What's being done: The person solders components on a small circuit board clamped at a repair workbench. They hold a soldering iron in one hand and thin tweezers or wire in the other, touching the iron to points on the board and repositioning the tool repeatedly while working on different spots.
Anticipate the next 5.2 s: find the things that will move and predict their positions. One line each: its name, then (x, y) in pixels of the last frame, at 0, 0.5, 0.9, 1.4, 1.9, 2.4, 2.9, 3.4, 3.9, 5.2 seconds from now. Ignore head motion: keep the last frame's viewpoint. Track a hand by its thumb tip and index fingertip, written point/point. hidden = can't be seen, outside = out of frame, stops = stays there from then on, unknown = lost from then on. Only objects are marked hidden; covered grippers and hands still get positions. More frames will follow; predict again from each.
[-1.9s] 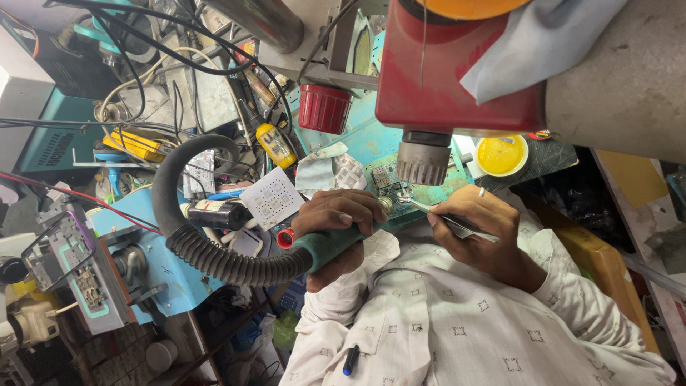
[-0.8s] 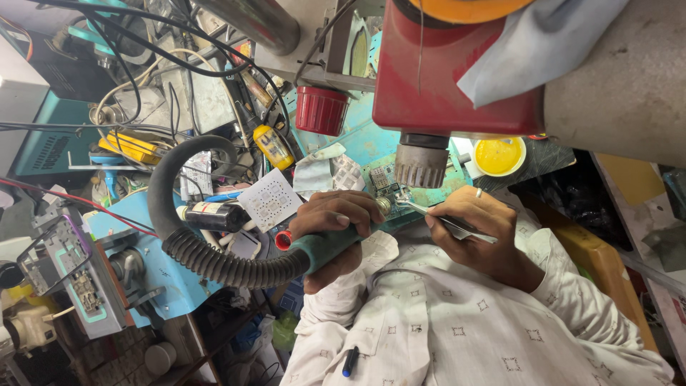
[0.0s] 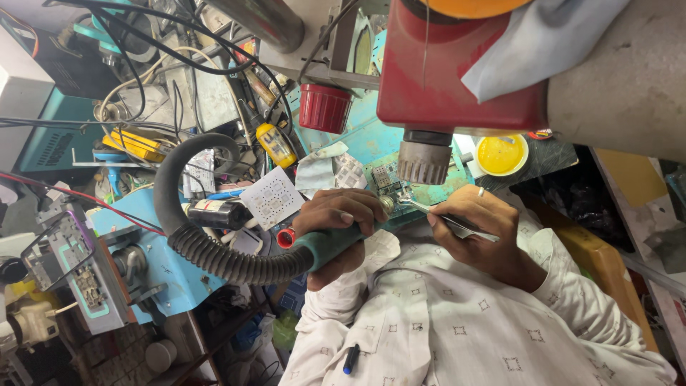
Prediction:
green hot air gun with black hose: (328, 244) (330, 242) (338, 238) (350, 228) (347, 225) (348, 227) (349, 226) (348, 226) stops
curved metal tweezers: (445, 218) (449, 218) (454, 216) (465, 212) (464, 209) (465, 211) (465, 213) (464, 213) (464, 213) (458, 206)
left hand: (312, 293)/(345, 213) (315, 289)/(347, 212) (328, 282)/(356, 208) (350, 268)/(374, 199) (346, 269)/(372, 195) (347, 268)/(371, 196) (349, 269)/(373, 197) (349, 270)/(372, 198) (347, 270)/(371, 198) (341, 272)/(366, 197)
right hand: (433, 213)/(435, 208) (436, 212)/(439, 208) (440, 212)/(444, 207) (450, 207)/(455, 202) (450, 205)/(454, 199) (450, 207)/(454, 200) (450, 207)/(453, 200) (449, 207)/(452, 201) (448, 208)/(452, 201) (445, 203)/(450, 194)

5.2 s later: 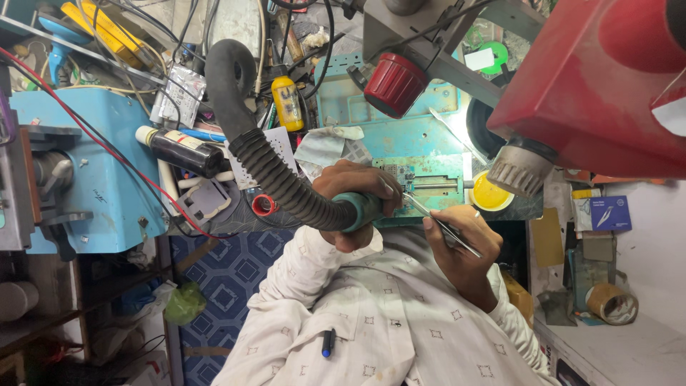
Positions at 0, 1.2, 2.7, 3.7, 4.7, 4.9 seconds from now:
curved metal tweezers: (441, 223) (538, 232) (519, 223) (432, 232) stops
left hand: (345, 254)/(383, 189) (333, 254)/(378, 189) (335, 257)/(379, 191) (331, 257)/(375, 190) stops
right hand: (429, 217)/(437, 211) (531, 224)/(538, 218) (519, 215)/(519, 206) (424, 236)/(429, 224) (435, 238)/(434, 222) (434, 236)/(433, 222)

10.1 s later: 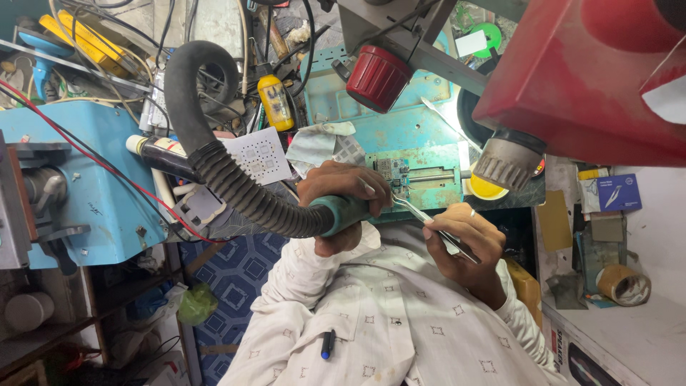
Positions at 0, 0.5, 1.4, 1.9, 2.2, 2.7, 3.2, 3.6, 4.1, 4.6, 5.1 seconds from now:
green hot air gun with black hose: (339, 213) (337, 213) (333, 213) (329, 215) (334, 214) (331, 214) (328, 215) (328, 215) (327, 215) (327, 215) (320, 217)
curved metal tweezers: (436, 227) (434, 224) (536, 214) (530, 208) (527, 205) (521, 199) (579, 205) (563, 196) (555, 195) (557, 196) (468, 207)
thin metal scalpel: (450, 124) (450, 124) (450, 124) (450, 124) (457, 135) (518, 162) (582, 189) (572, 182) (563, 181) (553, 185) (469, 217)
left hand: (317, 258)/(363, 189) (318, 259)/(362, 187) (309, 257)/(356, 190) (306, 259)/(355, 190) (307, 259)/(359, 190) (306, 258)/(357, 189) (300, 259)/(352, 190) (301, 258)/(352, 191) (301, 260)/(352, 191) (300, 260)/(350, 191) (296, 263)/(343, 191)
right hand: (428, 227)/(430, 221) (428, 224)/(430, 218) (520, 199)/(526, 195) (466, 146)/(478, 149) (466, 164)/(472, 147) (499, 187)/(510, 176) (567, 187)/(573, 185) (546, 176)/(557, 178) (544, 175)/(552, 178) (552, 186)/(559, 182) (446, 214)/(464, 205)

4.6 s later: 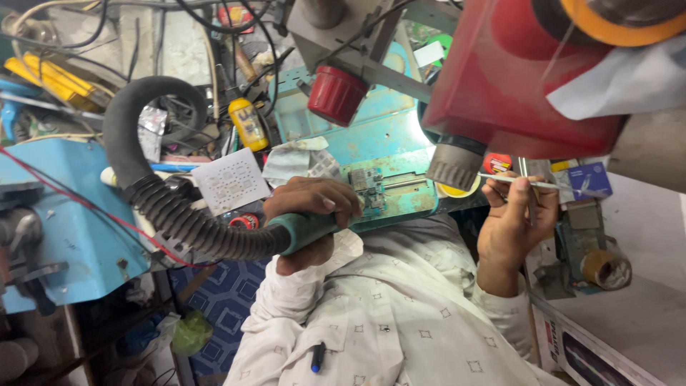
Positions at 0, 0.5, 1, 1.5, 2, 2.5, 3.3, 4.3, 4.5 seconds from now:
green hot air gun with black hose: (303, 229) (297, 232) (300, 231) (301, 232) (305, 231) (306, 232) (276, 239) stops
curved metal tweezers: (528, 191) (445, 209) (440, 203) (441, 204) (440, 204) (440, 205) (433, 213) stops
thin metal scalpel: (517, 181) (442, 218) (438, 218) (438, 218) (437, 217) (438, 218) (428, 229) stops
left hand: (280, 277)/(325, 204) (276, 280)/(318, 205) (278, 279)/(321, 206) (279, 279)/(321, 206) (284, 278)/(328, 206) (286, 281)/(329, 206) (252, 290)/(298, 209) (257, 288)/(304, 209) (257, 288)/(304, 209)
right hand: (522, 181)/(528, 177) (425, 217)/(441, 207) (421, 216)/(438, 207) (421, 217)/(437, 209) (421, 217)/(438, 209) (421, 217)/(438, 209) (413, 227)/(432, 220) stops

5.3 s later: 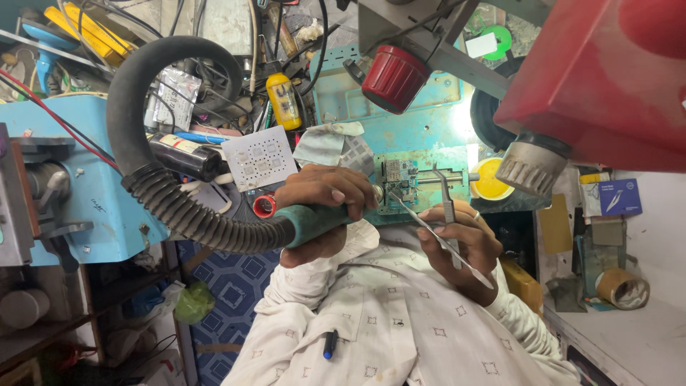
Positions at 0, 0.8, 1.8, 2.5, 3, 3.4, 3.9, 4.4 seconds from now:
green hot air gun with black hose: (311, 223) (314, 221) (322, 221) (338, 225) stops
curved metal tweezers: (449, 217) (457, 212) (454, 221) (489, 222) (508, 212) (476, 168) (438, 118) hidden
thin metal scalpel: (444, 242) (444, 228) (444, 239) (479, 231) (483, 174) (459, 141) (437, 126) hidden
left hand: (283, 268)/(335, 194) (286, 267)/(340, 193) (294, 265)/(345, 195) (313, 271)/(363, 200) (311, 272)/(360, 199) (311, 268)/(360, 198) (319, 265)/(365, 196) (319, 264)/(365, 195)
right hand: (420, 231)/(444, 226) (428, 223)/(449, 218) (428, 233)/(449, 229) (462, 223)/(483, 219) (486, 183)/(498, 178) (483, 163)/(484, 155) (467, 144)/(449, 118) (492, 157)/(517, 146)

